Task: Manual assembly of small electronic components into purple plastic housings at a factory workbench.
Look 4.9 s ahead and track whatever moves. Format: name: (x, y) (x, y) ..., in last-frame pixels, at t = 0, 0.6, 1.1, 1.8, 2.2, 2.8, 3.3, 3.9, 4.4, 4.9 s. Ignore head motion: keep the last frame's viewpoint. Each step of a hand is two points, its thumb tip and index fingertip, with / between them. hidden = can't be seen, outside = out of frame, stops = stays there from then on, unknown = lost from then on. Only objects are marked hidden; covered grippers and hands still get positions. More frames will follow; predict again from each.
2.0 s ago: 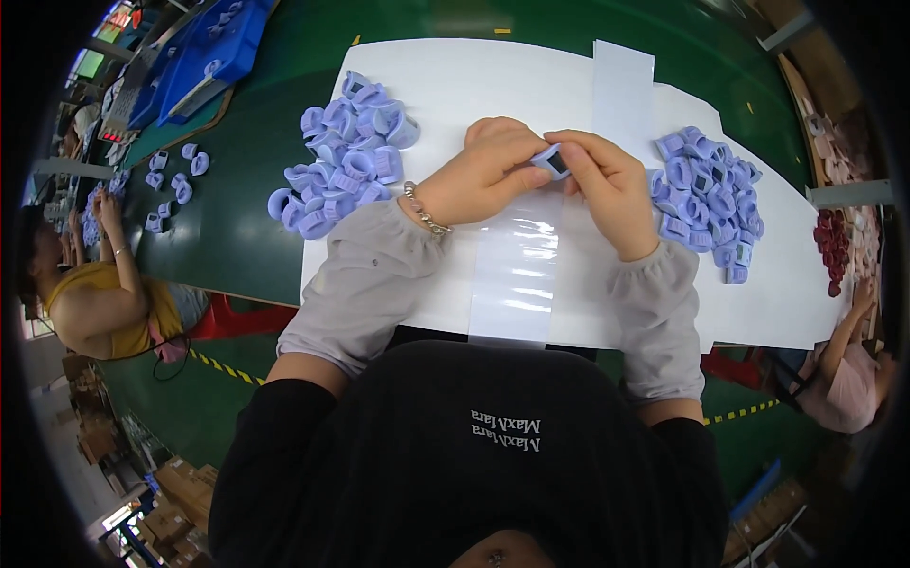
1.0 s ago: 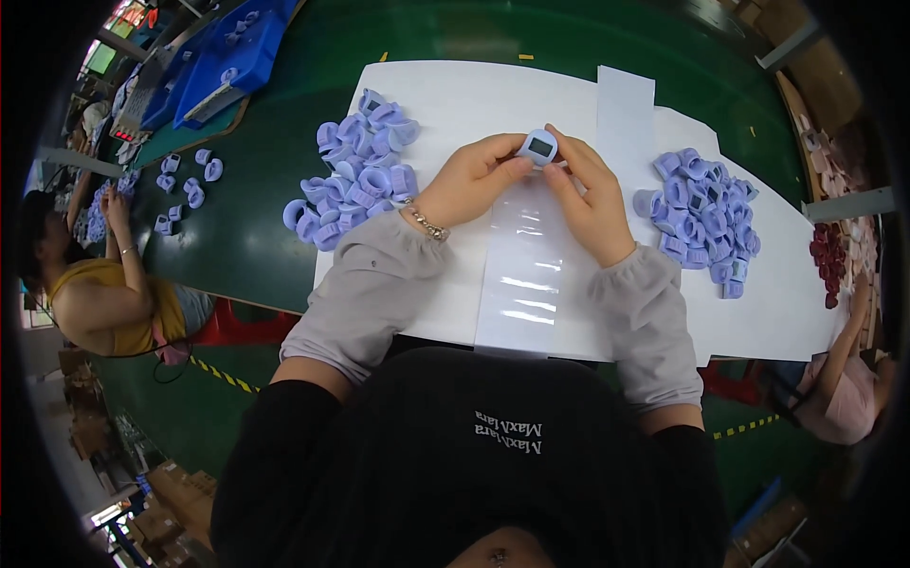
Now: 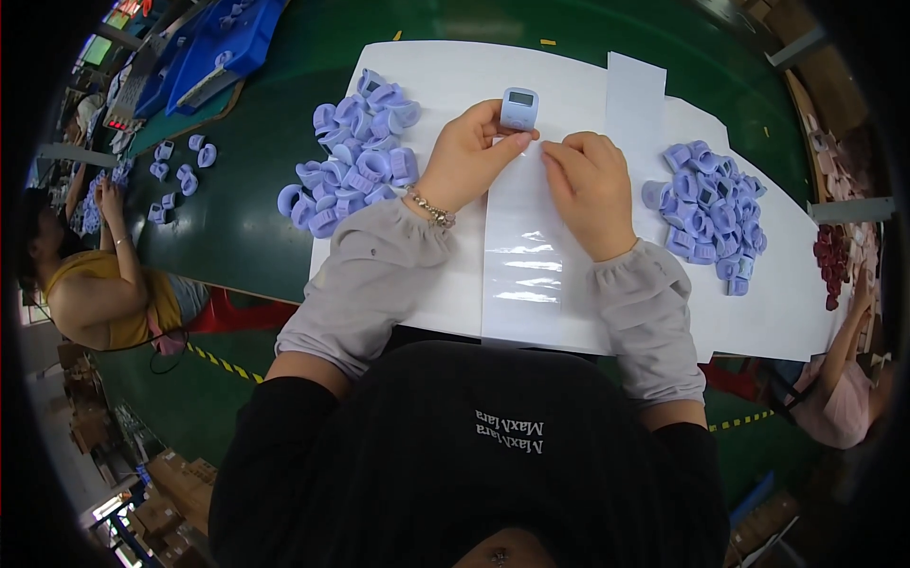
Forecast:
purple ring counter with display: (519, 108) (553, 143) (553, 145) (555, 147) (605, 173) hidden hidden hidden hidden hidden
purple ring counter with display: hidden hidden hidden hidden hidden hidden (450, 118) (548, 126) (541, 131) (509, 100)
left hand: (527, 141)/(524, 112) (541, 164)/(547, 145) (538, 166)/(544, 148) (538, 169)/(546, 151) (532, 169)/(530, 140) (446, 118)/(432, 112) (451, 135)/(435, 124) (541, 153)/(542, 141) (533, 151)/(549, 133) (519, 129)/(520, 107)
right hand: (550, 161)/(551, 149) (571, 158)/(573, 153) (567, 159)/(571, 155) (565, 156)/(567, 145) (599, 181)/(606, 159) (622, 150)/(622, 141) (564, 154)/(560, 143) (559, 160)/(548, 134) (564, 159)/(567, 114) (561, 163)/(556, 150)

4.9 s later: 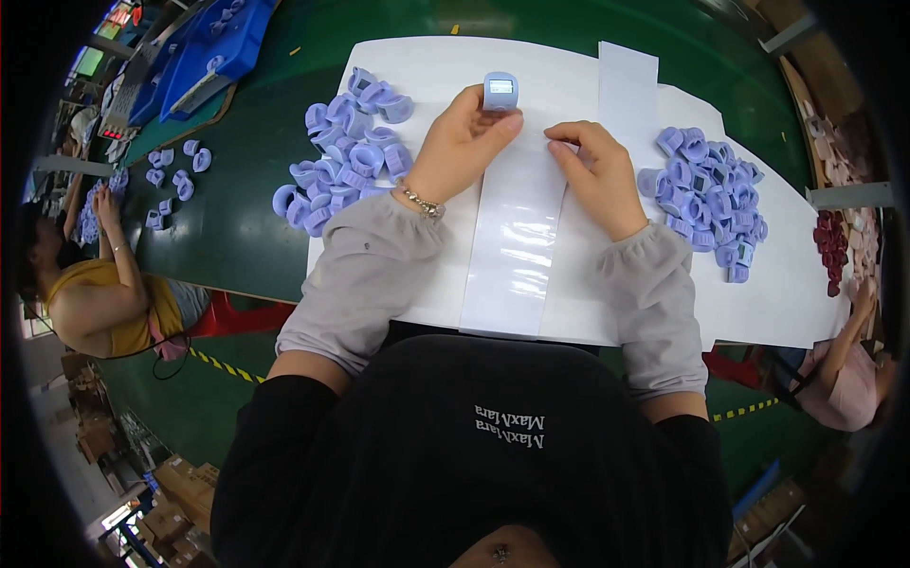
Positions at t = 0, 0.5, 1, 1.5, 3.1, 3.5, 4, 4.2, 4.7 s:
purple ring counter with display: (500, 92) (507, 98) (536, 118) (548, 138) (553, 154) (757, 197) hidden hidden hidden
glossy strip of protective films: (513, 236) (535, 236) stops
left hand: (511, 121)/(511, 99) (520, 140)/(517, 106) (530, 143)/(532, 125) (535, 161)/(539, 144) (543, 176)/(548, 154) (506, 141)/(496, 122) (515, 142)/(520, 120) (528, 163)/(541, 136) (548, 200)/(563, 185)
right hand: (555, 153)/(550, 140) (546, 153)/(540, 135) (561, 150)/(567, 145) (561, 155)/(565, 149) (557, 157)/(552, 128) (747, 191)/(756, 187) (618, 128)/(624, 110) (678, 139)/(692, 122) (730, 177)/(729, 159)

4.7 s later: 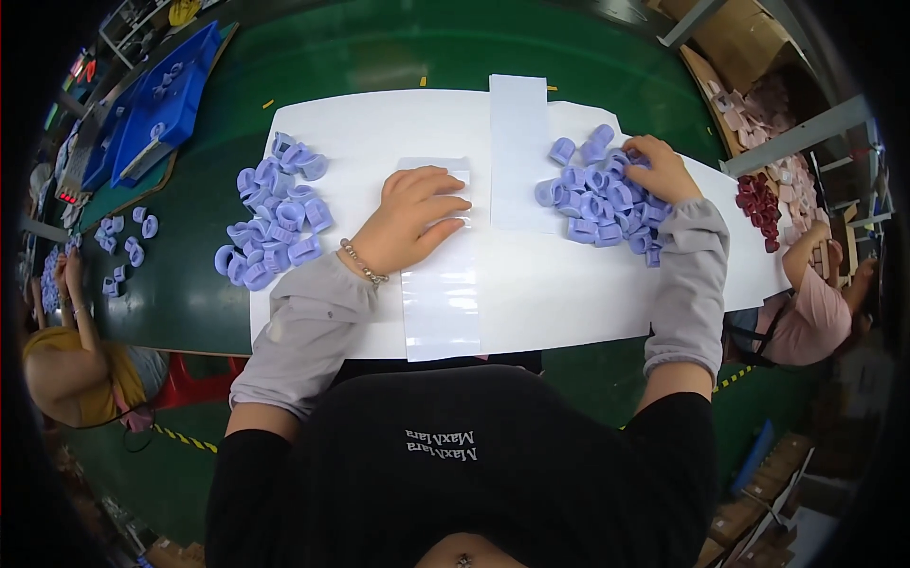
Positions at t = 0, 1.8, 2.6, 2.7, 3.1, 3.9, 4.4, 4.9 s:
purple ring counter with display: hidden hidden hidden hidden hidden (439, 155) (436, 158) (368, 132)
bunch of purple ring counters: (626, 196) (674, 187) (662, 195) (653, 190) stops
right hand: (631, 170)/(629, 154) (677, 203)/(700, 186) (642, 183)/(647, 162) (602, 160)/(605, 141) (462, 169)/(458, 153) (450, 180)/(446, 160) (449, 180)/(447, 149) (459, 172)/(461, 153)

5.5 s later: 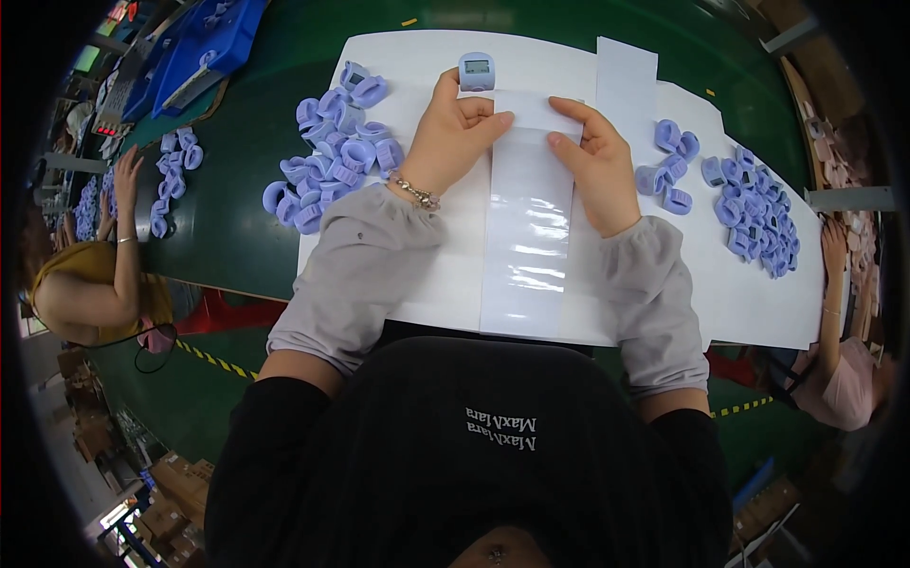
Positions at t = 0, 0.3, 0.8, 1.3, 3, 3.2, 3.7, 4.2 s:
purple ring counter with display: (476, 71) (498, 80) (497, 80) (484, 83) (539, 129) (539, 128) (539, 129) (541, 140)
glossy strip of protective films: (529, 220) (523, 225) (517, 230) (511, 230) (510, 245) stops
left hand: (508, 114)/(478, 80) (520, 128)/(499, 87) (521, 129)/(500, 85) (517, 123)/(487, 92) (528, 150)/(529, 130) (528, 151)/(528, 130) (528, 151)/(530, 132) (529, 162)/(532, 138)
right hand: (550, 136)/(548, 104) (544, 136)/(539, 113) (544, 138)/(542, 127) (538, 141)/(534, 130) (552, 145)/(556, 143) (552, 145)/(556, 142) (552, 144)/(556, 141) (547, 141)/(539, 122)

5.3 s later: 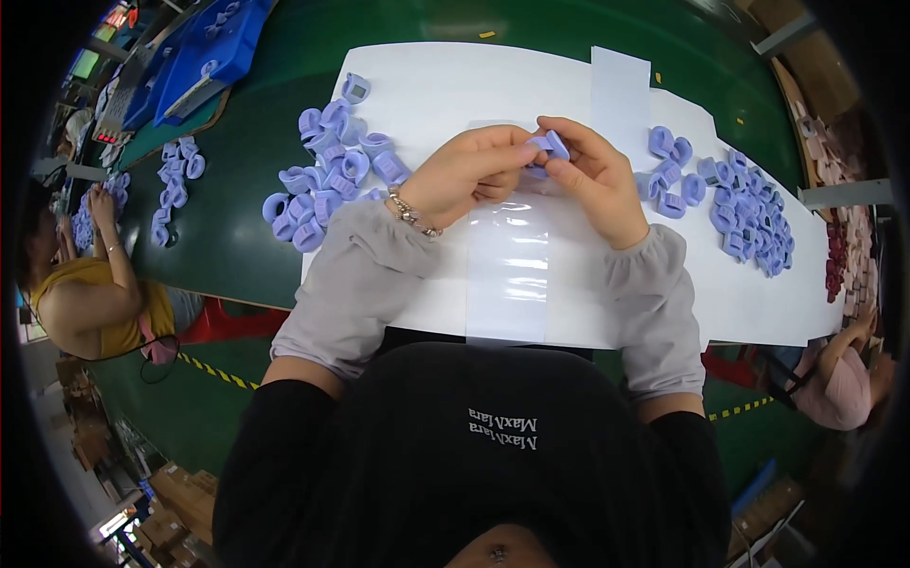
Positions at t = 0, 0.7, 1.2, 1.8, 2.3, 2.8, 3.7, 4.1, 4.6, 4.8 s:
purple ring counter with display: (549, 149) (541, 140) (536, 133) (542, 141) (540, 142) (451, 85) (522, 109) (525, 119) (517, 119) (512, 115)
left hand: (529, 148)/(540, 155) (529, 160)/(540, 142) (530, 151)/(545, 136) (532, 162)/(546, 145) (534, 162)/(547, 146) (463, 95)/(470, 91) (529, 157)/(516, 106) (528, 156)/(516, 113) (522, 152)/(513, 119) (523, 149)/(515, 124)
right hand: (548, 166)/(537, 119) (544, 168)/(545, 115) (547, 163)/(544, 113) (546, 165)/(543, 127) (545, 164)/(540, 125) (559, 140)/(565, 115) (542, 149)/(542, 118) (543, 150)/(541, 122) (551, 151)/(548, 137) (550, 151)/(548, 139)

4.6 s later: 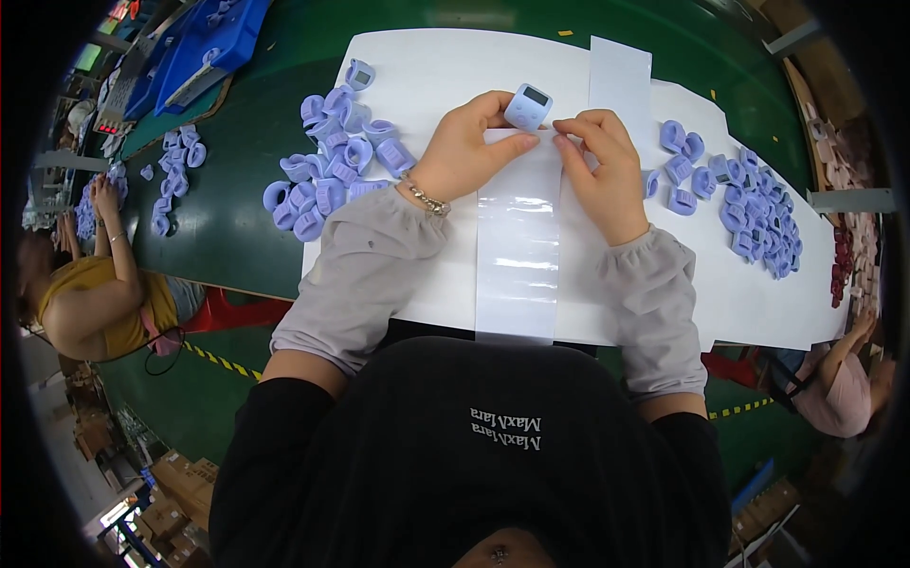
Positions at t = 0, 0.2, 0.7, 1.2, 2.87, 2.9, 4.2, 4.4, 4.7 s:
purple ring counter with display: (528, 108) (523, 104) (532, 109) (551, 131) (555, 124) (556, 125) hidden hidden hidden
purple ring counter with display: (360, 74) (360, 74) (360, 74) (360, 74) (360, 74) (360, 74) (423, 70) (533, 138) (535, 120)
left hand: (532, 142)/(524, 108) (534, 139)/(525, 113) (534, 139)/(529, 114) (543, 153)/(544, 134) (533, 138)/(544, 130) (533, 138)/(543, 131) (426, 90)/(406, 75) (529, 160)/(524, 128) (537, 140)/(528, 118)
right hand: (563, 142)/(560, 128) (562, 142)/(560, 130) (568, 150)/(571, 141) (566, 147)/(565, 140) (549, 150)/(546, 111) (550, 152)/(547, 112) (560, 155)/(550, 128) (561, 147)/(552, 116) (557, 148)/(553, 130)

